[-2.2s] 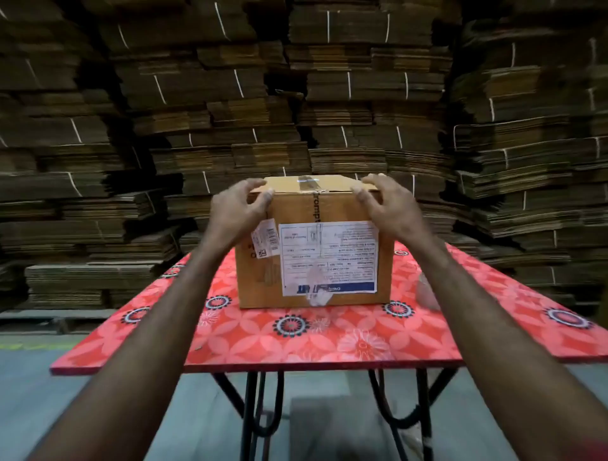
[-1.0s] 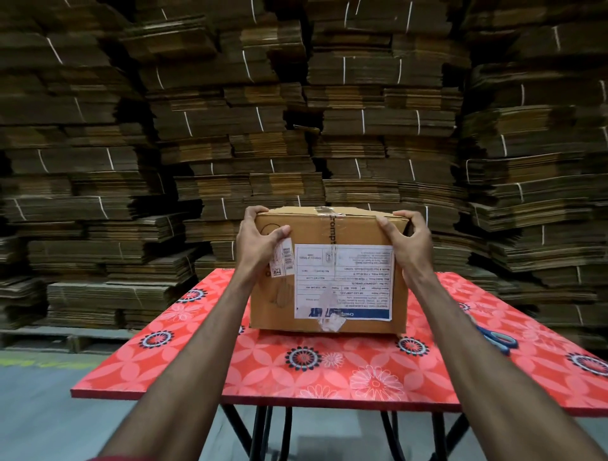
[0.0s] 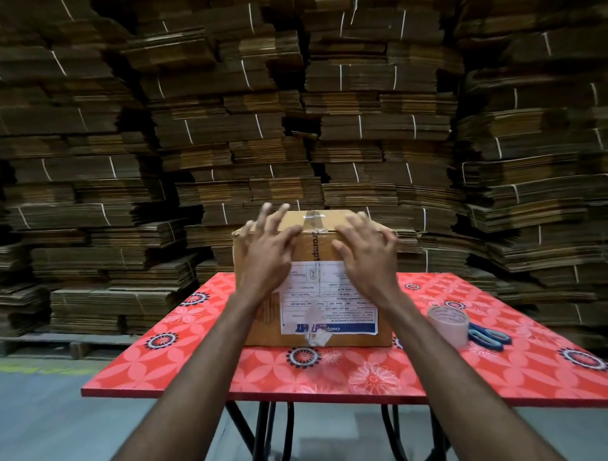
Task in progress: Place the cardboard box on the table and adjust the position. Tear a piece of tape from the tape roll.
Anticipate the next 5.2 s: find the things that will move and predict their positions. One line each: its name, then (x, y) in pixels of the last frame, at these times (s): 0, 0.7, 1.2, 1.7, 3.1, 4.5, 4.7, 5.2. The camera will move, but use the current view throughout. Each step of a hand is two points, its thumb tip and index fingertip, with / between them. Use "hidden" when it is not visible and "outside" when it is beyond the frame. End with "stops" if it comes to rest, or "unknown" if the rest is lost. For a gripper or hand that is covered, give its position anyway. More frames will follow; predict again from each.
roll of clear tape: (447, 327) (447, 327) (447, 327) (447, 327) (458, 326) stops
left hand: (297, 238)/(302, 223) (358, 244)/(366, 223) (384, 243)/(390, 224) (381, 250)/(389, 225) (446, 326)/(453, 308) (445, 314)/(447, 312) stops
right hand: (338, 241)/(337, 225) (368, 240)/(372, 225) (394, 234)/(394, 225) (389, 255)/(398, 239) (451, 321)/(443, 317) (464, 310)/(474, 338) (462, 310)/(470, 336) (449, 323)/(435, 301)

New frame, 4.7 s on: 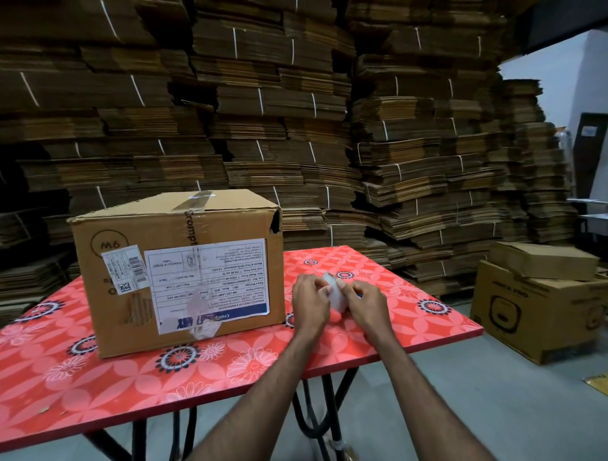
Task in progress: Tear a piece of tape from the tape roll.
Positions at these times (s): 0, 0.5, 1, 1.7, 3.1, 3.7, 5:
roll of clear tape: (334, 294) (333, 295) (336, 295) (328, 294) (341, 297) (337, 295) (341, 305)
left hand: (327, 285)/(327, 285) (323, 286)/(327, 283) (323, 290)/(324, 291) (313, 299)/(315, 305) (307, 298)/(311, 300) (300, 299)/(305, 301) (327, 248)/(329, 251)
right hand: (341, 280)/(348, 303) (330, 294)/(319, 275) (332, 299)/(328, 272) (320, 307)/(325, 301) (337, 298)/(345, 301) (334, 299)/(335, 292) (369, 293)/(370, 294)

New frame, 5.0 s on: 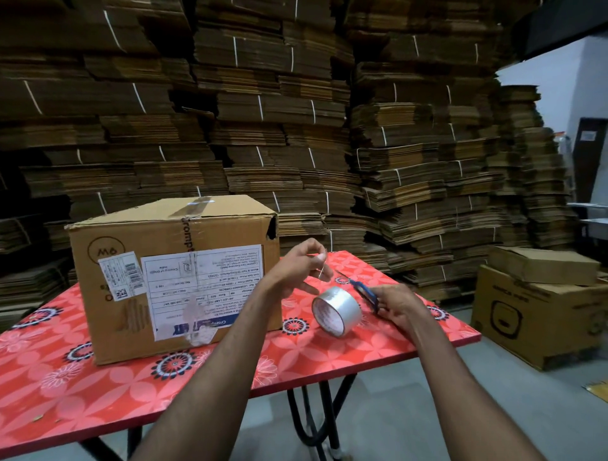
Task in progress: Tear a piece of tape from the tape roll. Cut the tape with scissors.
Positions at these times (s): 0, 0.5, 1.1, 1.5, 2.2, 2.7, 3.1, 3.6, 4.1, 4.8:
blue-handled scissors: (362, 289) (393, 277) (393, 296) (385, 295) (386, 291) (381, 294) stops
right hand: (366, 299)/(367, 300) (394, 291)/(384, 280) (405, 312)/(385, 290) (408, 309)/(385, 287) (414, 298)/(386, 282) (407, 295)/(382, 284) (411, 293)/(386, 280) (405, 291)/(384, 280) stops

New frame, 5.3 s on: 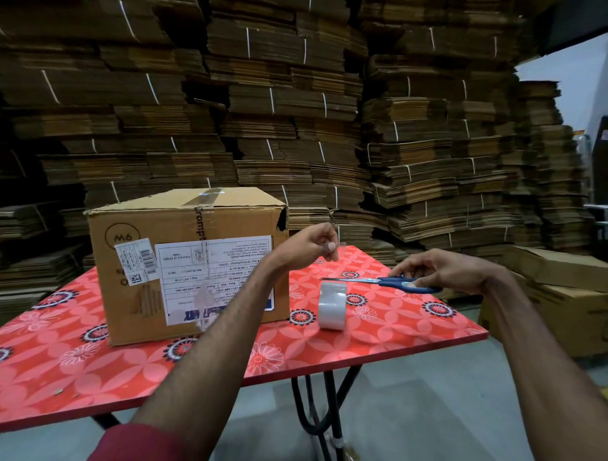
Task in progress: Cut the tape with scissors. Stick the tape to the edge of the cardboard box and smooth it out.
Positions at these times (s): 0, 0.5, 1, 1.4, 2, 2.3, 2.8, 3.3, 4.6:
roll of clear tape: (333, 305) (326, 305) (326, 305) (326, 305) (329, 298) (342, 301) (347, 298) stops
blue-handled scissors: (388, 281) (382, 287) (378, 286) (359, 299) (366, 295) stops
strip of clear tape: hidden (334, 235) (329, 232) (338, 236) (335, 235) (326, 234) (317, 229) (290, 234) (283, 221)
left hand: (333, 244)/(336, 245) (328, 233)/(331, 234) (319, 226)/(323, 227) (331, 236)/(333, 238) (326, 233)/(329, 234) (318, 232)/(321, 233) (302, 226)/(305, 227) (269, 224)/(274, 225) (270, 216)/(269, 218)
right hand: (408, 283)/(389, 275) (405, 290)/(386, 283) (398, 294)/(383, 285) (369, 305)/(368, 304) (321, 287)/(326, 297) (338, 306)/(333, 303) (328, 246)/(330, 237) (304, 228)/(302, 233) (295, 214)/(292, 218)

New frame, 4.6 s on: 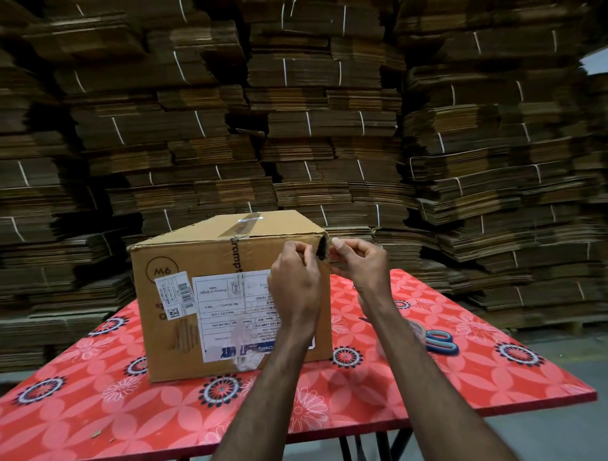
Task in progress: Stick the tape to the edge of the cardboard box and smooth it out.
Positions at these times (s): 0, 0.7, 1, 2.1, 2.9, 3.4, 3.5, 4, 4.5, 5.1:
left hand: (309, 245)/(307, 247) (309, 260)/(317, 232) (307, 259)/(309, 230) (311, 266)/(304, 230) (308, 260)/(305, 229) (310, 261)/(303, 228) (310, 263)/(306, 227) (304, 264)/(300, 234) (306, 271)/(303, 235) (295, 283)/(306, 248)
right hand: (336, 242)/(332, 245) (336, 241)/(332, 245) (333, 242)/(329, 244) (329, 234)/(321, 236) (324, 258)/(326, 250) (332, 262)/(330, 250) (335, 256)/(335, 239) (327, 253)/(330, 229) (324, 266)/(326, 241) (314, 282)/(321, 249)

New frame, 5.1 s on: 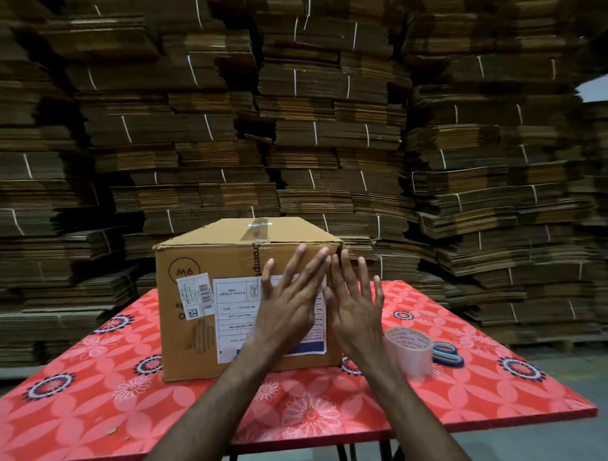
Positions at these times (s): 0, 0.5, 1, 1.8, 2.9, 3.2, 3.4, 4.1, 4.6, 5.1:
left hand: (311, 290)/(324, 256) (321, 279)/(309, 246) (323, 274)/(318, 245) (336, 252)/(342, 237) (312, 297)/(332, 259) (324, 314)/(333, 277) (334, 310)/(340, 273) (330, 314)/(334, 277) (327, 304)/(325, 269) (321, 302)/(316, 266)
right hand: (328, 289)/(336, 258) (325, 249)/(334, 230) (336, 232)/(328, 240) (340, 261)/(339, 248) (343, 289)/(346, 260) (344, 306)/(343, 270) (352, 302)/(353, 266) (341, 300)/(343, 267) (340, 293)/(346, 267) (332, 283)/(338, 258)

